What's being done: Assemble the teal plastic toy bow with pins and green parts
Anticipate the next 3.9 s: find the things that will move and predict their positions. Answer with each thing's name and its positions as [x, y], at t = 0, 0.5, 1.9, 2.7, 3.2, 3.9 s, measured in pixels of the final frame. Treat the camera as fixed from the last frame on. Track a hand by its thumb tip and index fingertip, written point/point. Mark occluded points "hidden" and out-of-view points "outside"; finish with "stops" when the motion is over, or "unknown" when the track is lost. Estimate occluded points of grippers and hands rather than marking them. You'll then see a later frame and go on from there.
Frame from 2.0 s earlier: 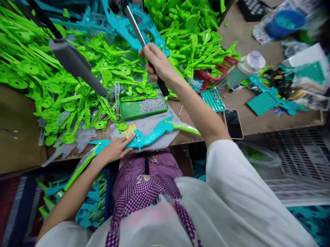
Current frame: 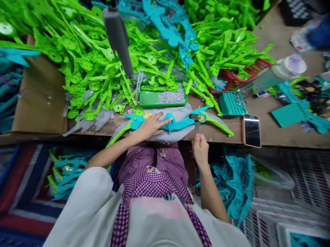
small hammer with black grip: [197, 133] [156, 138] [136, 142] [167, 115] stops
smartphone in tan case: [252, 131] [252, 131] [252, 131] [252, 131] [268, 112] [271, 119]
left hand: [161, 131]/[168, 120] [116, 139]/[116, 142] [111, 142]/[115, 148] [110, 140]/[110, 143] [133, 137]/[129, 130] unknown
right hand: [197, 137]/[196, 145] [152, 139]/[154, 143] [129, 147]/[136, 146] [226, 120]/[225, 114] [261, 119]/[266, 118] [190, 123]/[187, 114]

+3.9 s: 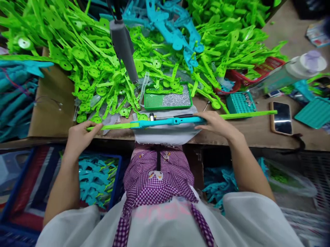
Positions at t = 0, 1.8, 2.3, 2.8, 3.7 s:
teal toy bow with green limbs: [175, 121] [156, 138] [162, 141] [135, 182] [58, 207]
right hand: [195, 125]/[191, 116] [209, 124]/[205, 111] [223, 123]/[224, 108] [200, 161]/[183, 158] [120, 177]/[115, 174]

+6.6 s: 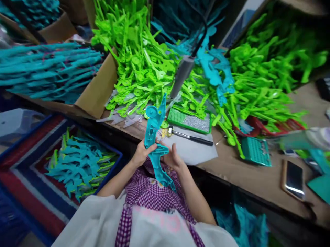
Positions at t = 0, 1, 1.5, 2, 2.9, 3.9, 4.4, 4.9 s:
teal bow half shell: [156, 151] [195, 140] [214, 144] [221, 149] [210, 127] [210, 125] stops
thin red wire: hidden hidden hidden hidden [202, 126] [187, 121] stops
left hand: [158, 143]/[157, 139] [191, 127]/[191, 127] [207, 152]/[205, 151] [196, 151]/[197, 145] [198, 143]/[196, 138] [198, 141]/[195, 137] stops
right hand: [169, 141]/[153, 144] [199, 138]/[198, 128] [263, 158]/[269, 160] [274, 141]/[268, 138] [274, 146]/[270, 150] [205, 137]/[201, 138] [210, 136]/[208, 135] [215, 142]/[212, 140]

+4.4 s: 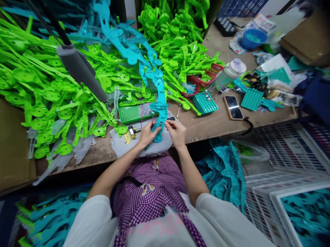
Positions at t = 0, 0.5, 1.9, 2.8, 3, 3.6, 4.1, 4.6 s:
teal bow half shell: [160, 107] [161, 107] [161, 107] [162, 107] [172, 111] [156, 109] stops
thin red wire: [142, 115] [143, 118] [143, 116] [147, 113] [148, 112] [147, 117] [146, 117] [144, 117]
left hand: [161, 128]/[158, 124] [161, 128]/[158, 125] [162, 128]/[158, 125] [159, 131]/[161, 130] [163, 132]/[168, 131] [153, 132]/[151, 127] [152, 132]/[147, 131] [153, 131]/[148, 131]
right hand: [165, 122]/[164, 120] [172, 123]/[170, 121] [164, 126]/[162, 124] [166, 120]/[159, 120] unknown

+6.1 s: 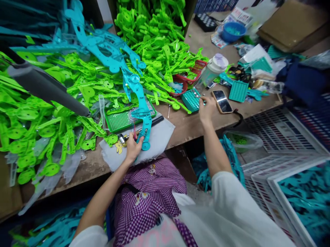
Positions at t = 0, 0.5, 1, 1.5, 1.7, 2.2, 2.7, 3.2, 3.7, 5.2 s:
teal bow half shell: [143, 113] [143, 114] [145, 115] [144, 115] [144, 115] [144, 115] [143, 114] [147, 123] [160, 136] [152, 139]
thin red wire: [135, 128] [134, 128] [134, 128] [134, 128] [134, 128] [134, 127] hidden hidden hidden [131, 139]
right hand: [198, 100]/[197, 102] [170, 116]/[170, 118] outside [117, 153]/[108, 149] [150, 136]/[148, 135] [146, 134]/[144, 134] [151, 142]/[145, 133] [149, 131]/[147, 129] [158, 141]/[156, 143] [142, 150]/[135, 148]

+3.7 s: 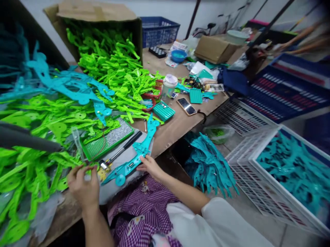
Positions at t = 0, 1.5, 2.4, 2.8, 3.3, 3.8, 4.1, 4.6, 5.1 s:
teal bow half shell: [142, 150] [133, 155] [135, 156] [135, 156] [135, 156] [135, 156] [135, 156] [135, 156] [149, 156]
thin red wire: hidden [112, 161] [84, 161] [92, 157] [88, 152] [123, 150] [133, 158] [126, 159] [132, 191]
left hand: [97, 163]/[94, 166] [100, 167]/[106, 162] [90, 166]/[86, 166] [94, 161]/[89, 155] [95, 157]/[87, 153] [62, 197]/[50, 201] [40, 218]/[16, 237] [87, 190]/[86, 188] [118, 204]/[118, 205]
right hand: [139, 155]/[139, 158] [123, 169]/[117, 169] [107, 129]/[107, 129] [97, 153]/[95, 149] [87, 147]/[94, 148] [166, 114]/[166, 114] [184, 118]/[182, 117] [164, 122]/[161, 126] [144, 175]/[140, 174]

